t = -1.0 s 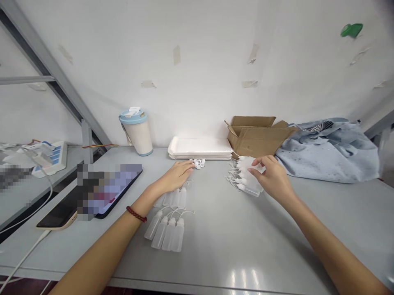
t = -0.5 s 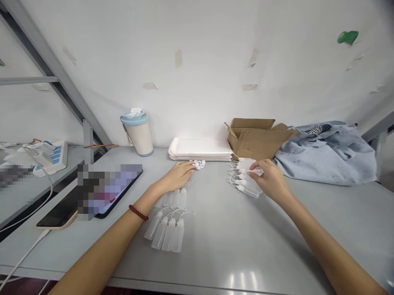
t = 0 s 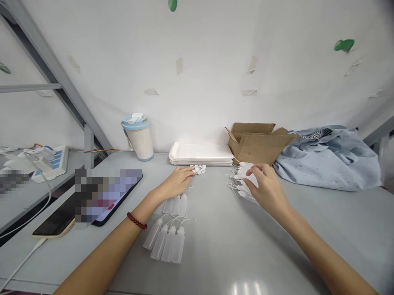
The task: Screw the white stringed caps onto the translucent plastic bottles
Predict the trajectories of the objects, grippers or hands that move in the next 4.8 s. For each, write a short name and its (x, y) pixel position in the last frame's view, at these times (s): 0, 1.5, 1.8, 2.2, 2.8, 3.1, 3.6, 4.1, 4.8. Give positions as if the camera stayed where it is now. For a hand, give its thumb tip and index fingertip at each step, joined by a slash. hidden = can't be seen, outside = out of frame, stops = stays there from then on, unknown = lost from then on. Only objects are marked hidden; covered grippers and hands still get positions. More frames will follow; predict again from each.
translucent plastic bottle with string: (183, 206) (185, 206) (186, 206) (193, 211) (206, 194) (216, 194) (219, 199) stops
small white cap: hidden hidden (191, 175) (191, 176) (190, 180) (201, 185) (206, 188) (207, 194) (209, 195)
left hand: (191, 176)/(199, 176) (186, 180)/(198, 179) (187, 178)/(196, 183) (188, 180)/(191, 186) (189, 181)/(188, 183) (204, 187)/(204, 183) (208, 187)/(210, 189) (210, 194)/(211, 195) (214, 201)/(212, 197)
right hand: (247, 177)/(247, 177) (193, 212)/(184, 204) (190, 209)/(183, 208) (195, 208)/(188, 209) (205, 201)/(200, 197) (216, 197)/(216, 198) (221, 196)/(223, 197) (219, 191)/(220, 196) (221, 189)/(221, 194)

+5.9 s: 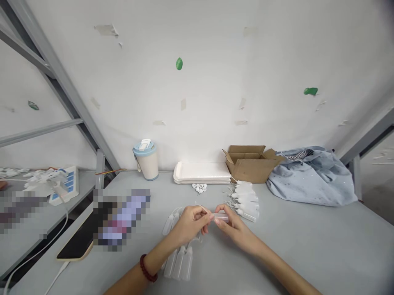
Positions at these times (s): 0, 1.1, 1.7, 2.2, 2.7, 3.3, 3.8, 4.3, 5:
translucent plastic bottle with string: (220, 217) (218, 223) (219, 224) (219, 221) (219, 220) (222, 225) (223, 223) (223, 216) (244, 186)
small white cap: (211, 216) (212, 220) (213, 222) (212, 220) (213, 220) (215, 224) (216, 222) (218, 215) (237, 186)
left hand: (215, 217)/(214, 224) (214, 221)/(213, 233) (216, 225)/(214, 234) (215, 219)/(209, 236) (215, 220)/(211, 236) (216, 227)/(210, 239) (217, 222)/(208, 239) (215, 210)/(218, 217) (203, 195)/(202, 195)
right hand: (217, 219)/(216, 219) (218, 219)/(223, 234) (219, 219)/(225, 236) (220, 221)/(217, 228) (222, 217)/(220, 227) (221, 213)/(232, 230) (221, 223)/(218, 228) (225, 213)/(226, 225) (242, 184)/(237, 182)

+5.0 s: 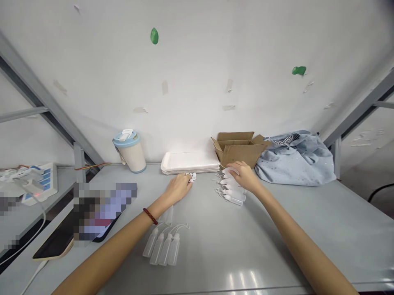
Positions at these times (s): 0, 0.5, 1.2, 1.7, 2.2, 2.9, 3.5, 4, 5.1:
translucent plastic bottle with string: (174, 250) (174, 250) (180, 252) (195, 226) (209, 210) (182, 219) (181, 223) (184, 219) (204, 210)
translucent plastic bottle with string: (164, 250) (164, 250) (164, 250) (179, 261) (204, 264) (174, 240) (174, 242) hidden (176, 240)
small white cap: hidden (181, 186) (181, 191) (186, 200) outside (183, 267) (185, 263) hidden (195, 206)
left hand: (191, 182)/(191, 183) (180, 187)/(181, 188) (182, 194)/(182, 193) (188, 202)/(188, 202) outside (181, 271)/(184, 268) (182, 267)/(185, 265) unknown
right hand: (230, 169)/(225, 167) (227, 173)/(223, 171) (181, 258)/(181, 258) (195, 234)/(192, 234) (210, 215)/(206, 216) (181, 218)/(183, 221) (182, 225)/(184, 225) (184, 217)/(188, 217) (203, 203)/(206, 206)

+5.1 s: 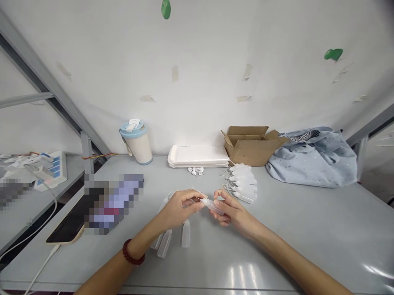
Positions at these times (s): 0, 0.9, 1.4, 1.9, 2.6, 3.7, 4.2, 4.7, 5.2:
left hand: (204, 202)/(207, 203) (205, 205)/(209, 208) (205, 203)/(205, 212) (205, 201)/(203, 213) (205, 205)/(208, 210) (208, 206)/(204, 221) (209, 211)/(203, 224) (209, 207)/(205, 221) (207, 206)/(199, 222)
right hand: (214, 200)/(217, 203) (215, 201)/(216, 206) (213, 203)/(212, 203) (211, 207)/(209, 206) (213, 203)/(210, 207) (210, 212)/(209, 212) (211, 207)/(212, 219) stops

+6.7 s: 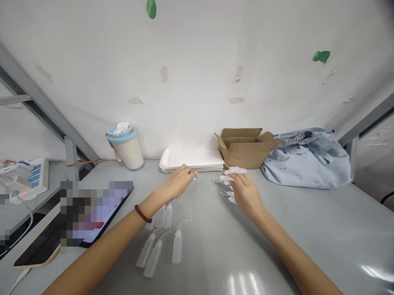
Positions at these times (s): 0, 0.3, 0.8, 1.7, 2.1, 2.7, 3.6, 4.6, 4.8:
translucent plastic bottle with string: (230, 178) (229, 183) (230, 187) hidden hidden hidden hidden hidden hidden
translucent plastic bottle with string: (177, 247) (177, 247) (177, 247) (172, 250) (176, 239) (185, 226) (196, 217) stops
small white cap: (223, 178) (222, 184) (223, 187) hidden hidden hidden hidden hidden hidden
small white cap: hidden hidden (196, 176) (180, 192) (178, 202) (184, 209) (191, 212) stops
left hand: (190, 177)/(194, 180) (191, 177)/(194, 181) (194, 180)/(197, 183) (180, 194)/(183, 193) (181, 203)/(184, 205) (185, 213)/(190, 214) (193, 214)/(196, 215) (195, 211)/(197, 213) (196, 216)/(193, 215)
right hand: (231, 181)/(227, 176) (231, 181)/(227, 178) (229, 183)/(225, 183) (180, 261)/(174, 255) (183, 251)/(180, 245) (193, 237)/(189, 238) (204, 208)/(205, 215) stops

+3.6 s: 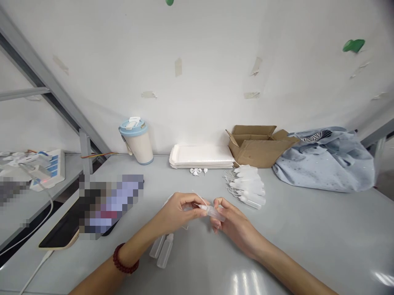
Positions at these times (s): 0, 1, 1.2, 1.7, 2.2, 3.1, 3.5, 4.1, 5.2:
translucent plastic bottle with string: (215, 214) (214, 212) (214, 213) (215, 212) (215, 213) (214, 212) (217, 214) (214, 215) (251, 171)
small white cap: (204, 208) (205, 208) (206, 209) (206, 208) (206, 209) (207, 210) (208, 212) (208, 214) (243, 170)
left hand: (206, 210)/(208, 211) (208, 207)/(209, 209) (209, 212)/(206, 211) (208, 204)/(207, 217) (208, 212)/(212, 213) (208, 211)/(204, 224) (210, 214)/(204, 231) (211, 216)/(202, 233) (204, 175)/(206, 180)
right hand: (218, 205)/(218, 212) (219, 203)/(220, 213) (219, 204)/(219, 213) (221, 202)/(221, 212) (219, 202)/(220, 213) (216, 212)/(212, 216) (217, 212)/(213, 217) (219, 210)/(211, 215) (254, 169)/(256, 169)

